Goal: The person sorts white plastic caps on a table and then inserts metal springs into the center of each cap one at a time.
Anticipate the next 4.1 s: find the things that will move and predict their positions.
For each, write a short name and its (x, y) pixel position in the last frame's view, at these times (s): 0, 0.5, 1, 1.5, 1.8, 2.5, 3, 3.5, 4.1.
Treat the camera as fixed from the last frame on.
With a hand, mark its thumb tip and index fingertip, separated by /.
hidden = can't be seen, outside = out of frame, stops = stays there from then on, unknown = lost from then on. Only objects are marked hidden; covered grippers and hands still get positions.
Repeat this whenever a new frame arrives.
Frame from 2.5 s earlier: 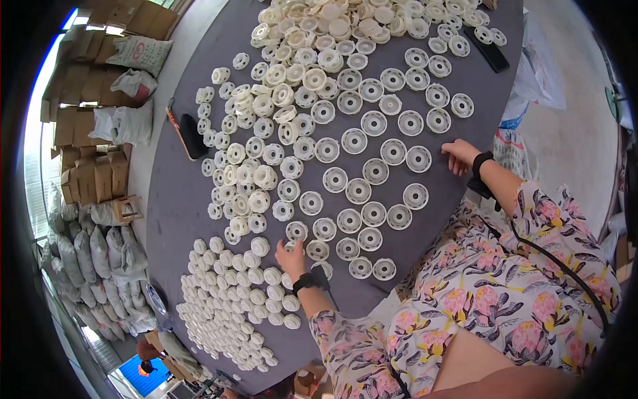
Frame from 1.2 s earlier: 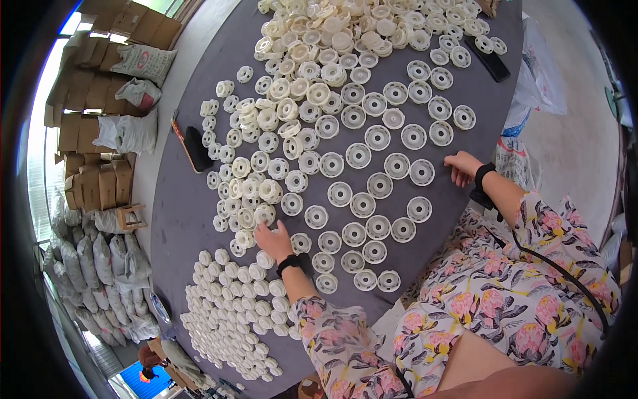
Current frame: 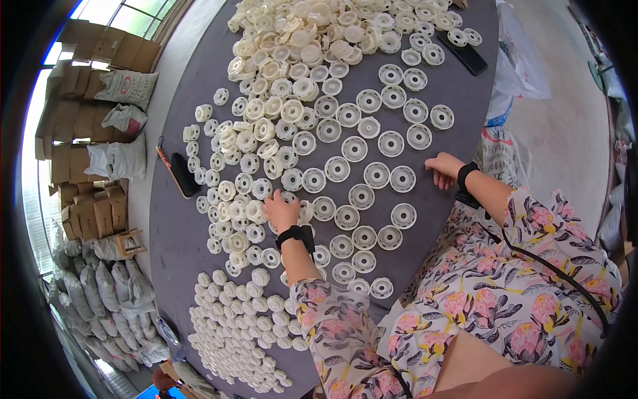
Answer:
white plastic cap: (286, 200) (284, 202) (296, 177) (278, 209) stops
white plastic cap: (304, 211) (304, 211) (305, 206) (305, 200) (294, 204) (291, 235) stops
left hand: (296, 200)/(274, 191) (289, 206)/(273, 200) (306, 166)/(282, 172) (305, 194)/(293, 189) (305, 213)/(298, 210) (266, 233)/(258, 234) (247, 253)/(243, 251) (271, 242)/(254, 248) (275, 252)/(264, 252)

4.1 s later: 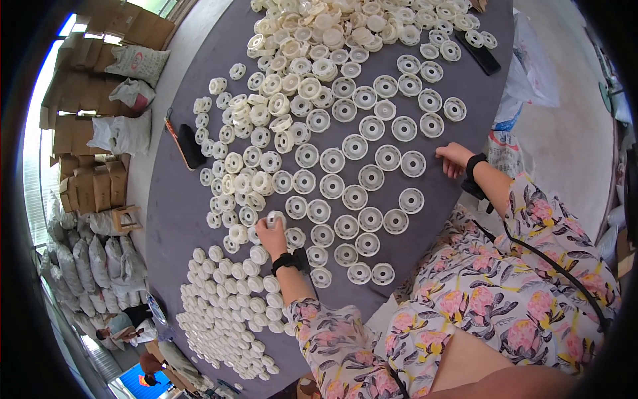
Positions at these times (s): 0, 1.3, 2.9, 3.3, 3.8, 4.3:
white plastic cap: (276, 220) (307, 291) (327, 273) stops
white plastic cap: (238, 233) (238, 233) (234, 232) (235, 229) (285, 292) (329, 309)
left hand: (279, 219)/(268, 220) (314, 291)/(307, 294) (243, 227)/(226, 233) (241, 224)/(225, 228) (291, 293)/(272, 290) (333, 317)/(315, 314)
right hand: (438, 155)/(447, 170) (435, 161)/(444, 175) (429, 154)/(439, 169) (427, 153)/(437, 168) (430, 168)/(440, 181) (436, 182)/(445, 196)

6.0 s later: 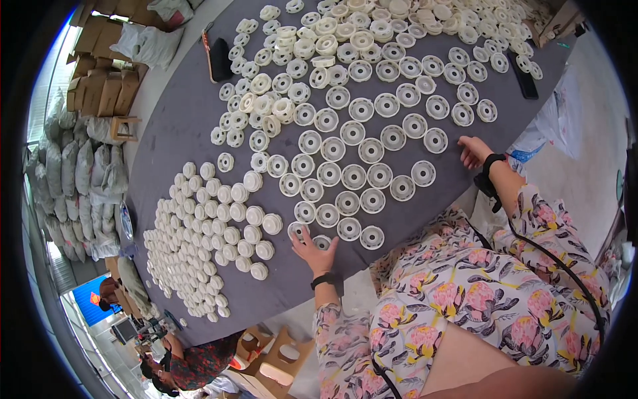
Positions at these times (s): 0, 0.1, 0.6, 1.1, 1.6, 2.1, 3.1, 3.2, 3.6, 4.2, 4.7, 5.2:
white plastic cap: hidden (284, 107) (284, 107) (295, 95) (307, 82) (307, 82) (358, 88) (367, 61) (398, 51) hidden hidden hidden
left hand: (337, 241)/(305, 226) (332, 236)/(306, 224) (313, 115)/(286, 101) (309, 92)/(286, 85) (283, 102)/(272, 97) (306, 90)/(280, 97) (354, 77)/(348, 70) (378, 65)/(369, 54) (401, 61)/(402, 54) (361, 36)/(350, 26) (366, 46)/(360, 32) (372, 41)/(353, 33)
right hand: (460, 142)/(465, 159) (461, 141)/(466, 157) (468, 126)/(472, 142) (469, 117)/(473, 134) (470, 118)/(475, 135) (469, 119)/(473, 136) (475, 117)/(477, 134) (476, 116)/(479, 133) (481, 109)/(483, 126) (484, 102)/(487, 119) stops

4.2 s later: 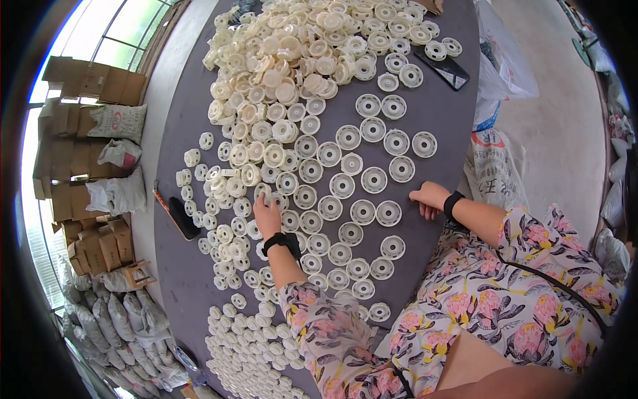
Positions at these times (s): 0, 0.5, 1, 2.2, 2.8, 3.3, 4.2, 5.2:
white plastic cap: (278, 201) (283, 207) (276, 209) (268, 229) (268, 229) (268, 229) (268, 229) hidden
white plastic cap: hidden hidden hidden (256, 231) (251, 239) (257, 251) (270, 269) (264, 300)
left hand: (275, 201)/(261, 194) (283, 210)/(270, 200) (284, 207)/(266, 205) (258, 236)/(242, 230) (258, 241)/(241, 237) (262, 262)/(249, 259) (276, 270)/(257, 269) (265, 304)/(250, 302)
right hand: (413, 197)/(424, 212) (412, 197)/(423, 213) (415, 199)/(426, 215) (407, 207)/(418, 222) (405, 212)/(416, 226) (407, 214)/(418, 228) (411, 213)/(422, 227) (401, 230)/(413, 243)

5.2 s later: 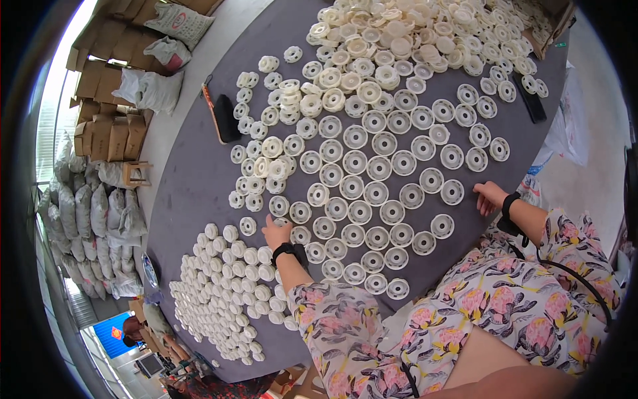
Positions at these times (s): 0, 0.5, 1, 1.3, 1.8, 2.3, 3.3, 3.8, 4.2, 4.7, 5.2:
white plastic cap: (281, 223) (269, 231) (273, 225) (273, 225) (273, 225) (273, 225) (273, 225) (273, 225) (273, 225) hidden hidden
white plastic cap: hidden hidden (243, 203) (243, 203) (250, 201) (253, 212) (253, 212) hidden hidden hidden hidden
white plastic cap: (247, 226) (247, 226) (247, 226) (247, 226) (247, 226) (243, 221) (242, 201) hidden hidden hidden hidden
left hand: (287, 225)/(268, 218) (265, 230)/(254, 231) (275, 232)/(254, 220) (269, 247)/(251, 237) (255, 203)/(240, 195) (237, 211)/(228, 210) (241, 197)/(235, 190) (246, 185)/(243, 183) (240, 182)/(230, 179) (253, 178)/(252, 174) (278, 169)/(265, 156)
right hand: (476, 189)/(480, 207) (466, 191)/(471, 208) (462, 188)/(467, 205) (460, 187)/(466, 203) (459, 185)/(465, 201) (459, 185)/(464, 200) (458, 180)/(463, 195) (460, 180)/(466, 196) (462, 180)/(468, 196) stops

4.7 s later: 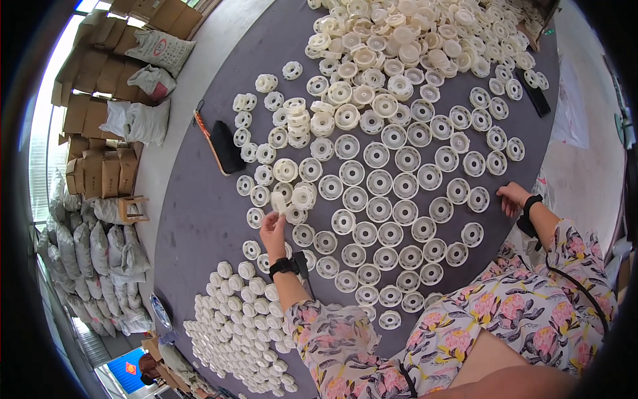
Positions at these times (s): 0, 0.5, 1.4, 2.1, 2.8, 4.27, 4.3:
white plastic cap: (303, 197) (305, 192) (298, 213) (297, 211) hidden hidden hidden
white plastic cap: (285, 170) (285, 170) (285, 170) (285, 170) (306, 189) hidden hidden
white plastic cap: hidden hidden hidden hidden (289, 163) (265, 160) (267, 159)
left hand: (283, 218)/(280, 214) (313, 206)/(296, 193) (306, 217)/(286, 205) (308, 213)/(292, 202) (315, 194)/(299, 182) (273, 161)/(256, 156) (273, 158)/(257, 155)
right hand: (499, 193)/(505, 208) (502, 192)/(507, 207) (502, 192)/(508, 207) (502, 192)/(508, 207) (503, 188)/(508, 203) (500, 180)/(505, 195) (501, 181)/(506, 196)

